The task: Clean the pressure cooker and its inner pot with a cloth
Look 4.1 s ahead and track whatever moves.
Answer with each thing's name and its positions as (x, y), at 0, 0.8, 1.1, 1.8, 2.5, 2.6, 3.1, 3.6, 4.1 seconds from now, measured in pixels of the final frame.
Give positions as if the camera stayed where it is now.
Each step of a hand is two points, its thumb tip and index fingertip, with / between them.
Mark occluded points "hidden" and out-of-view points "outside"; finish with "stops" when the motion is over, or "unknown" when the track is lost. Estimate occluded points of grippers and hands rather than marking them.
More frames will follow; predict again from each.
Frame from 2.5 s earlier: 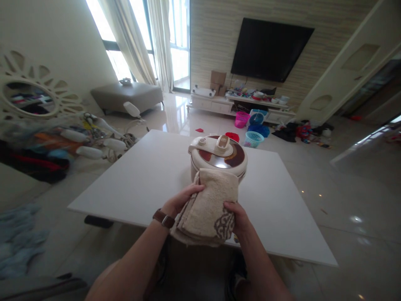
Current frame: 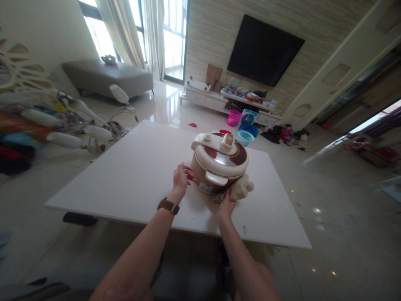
beige patterned cloth: (238, 190) (250, 188) (254, 187) (239, 185) (241, 185) (241, 186) (242, 185) (246, 188) (250, 191)
left hand: (184, 162)/(192, 170) (176, 165)/(184, 167) (183, 166)/(188, 169) (201, 171)/(206, 179) (218, 177)/(218, 190) (218, 177)/(217, 189) (221, 178)/(221, 187) (228, 178)/(227, 190) (195, 176)/(192, 187)

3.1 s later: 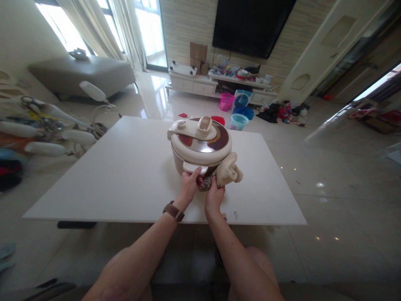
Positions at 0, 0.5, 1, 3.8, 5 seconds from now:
cream and brown pressure cooker: (201, 149) (201, 149) (192, 153) (198, 151) (197, 151)
beige patterned cloth: (226, 171) (233, 174) (238, 176) (233, 153) (139, 160)
left hand: (201, 167)/(202, 177) (207, 167)/(209, 178) (171, 168)/(169, 180) (169, 158)/(169, 151) (139, 158)/(143, 152)
right hand: (215, 175)/(214, 175) (226, 175)/(226, 174) (235, 174)/(236, 174) (234, 142)/(238, 143) (221, 166)/(223, 162)

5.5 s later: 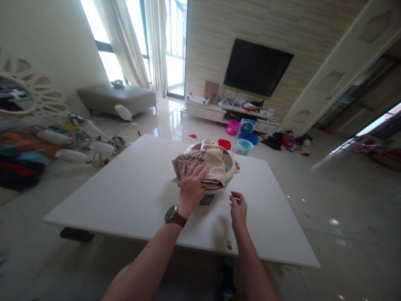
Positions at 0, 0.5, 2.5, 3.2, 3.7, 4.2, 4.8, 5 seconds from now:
beige patterned cloth: (203, 167) hidden (175, 188) stops
right hand: (231, 195)/(231, 193) (230, 196)/(228, 193) (225, 192)/(225, 184) (223, 192)/(225, 184) (223, 192)/(225, 184) (221, 192)/(226, 184) stops

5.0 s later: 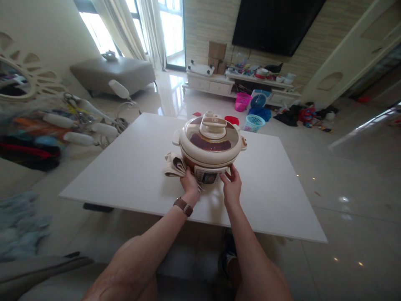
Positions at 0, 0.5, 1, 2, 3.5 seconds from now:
beige patterned cloth: (178, 168) (179, 168) (180, 165) (180, 164) (173, 143)
left hand: (189, 168)/(188, 164) (191, 168)/(189, 164) (190, 168)/(189, 163) (193, 170)/(191, 167) (184, 148)/(183, 147)
right hand: (221, 173)/(231, 164) (221, 173)/(230, 163) (220, 172)/(231, 163) (255, 158)/(251, 151) (267, 168)/(258, 161)

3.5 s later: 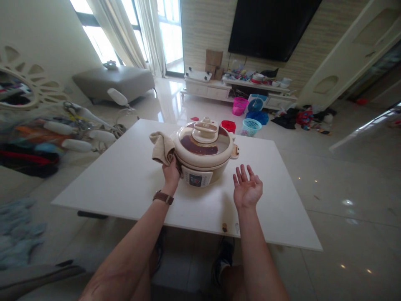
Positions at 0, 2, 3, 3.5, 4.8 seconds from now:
beige patterned cloth: (164, 150) hidden (196, 158) (169, 157) (166, 165)
right hand: (255, 175)/(248, 167) (235, 175)/(228, 170) (232, 175)/(227, 172) stops

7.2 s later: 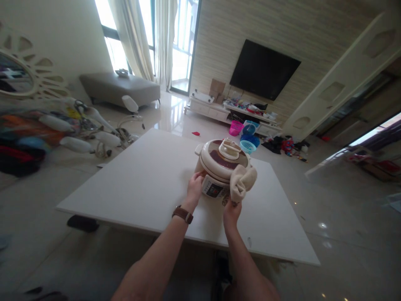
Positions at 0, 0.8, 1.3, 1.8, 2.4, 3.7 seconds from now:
beige patterned cloth: (241, 183) (247, 187) (228, 199) (230, 198) (240, 196) (240, 193)
left hand: (202, 178)/(203, 173) (202, 175)/(201, 167) (199, 172)/(201, 169) (199, 173)/(202, 170) (221, 187)/(204, 165) (223, 189)/(205, 164)
right hand: (229, 193)/(233, 189) (237, 187)/(234, 186) (225, 197)/(224, 196) (229, 192)/(230, 189) (238, 194)/(240, 192) (238, 193)/(239, 191)

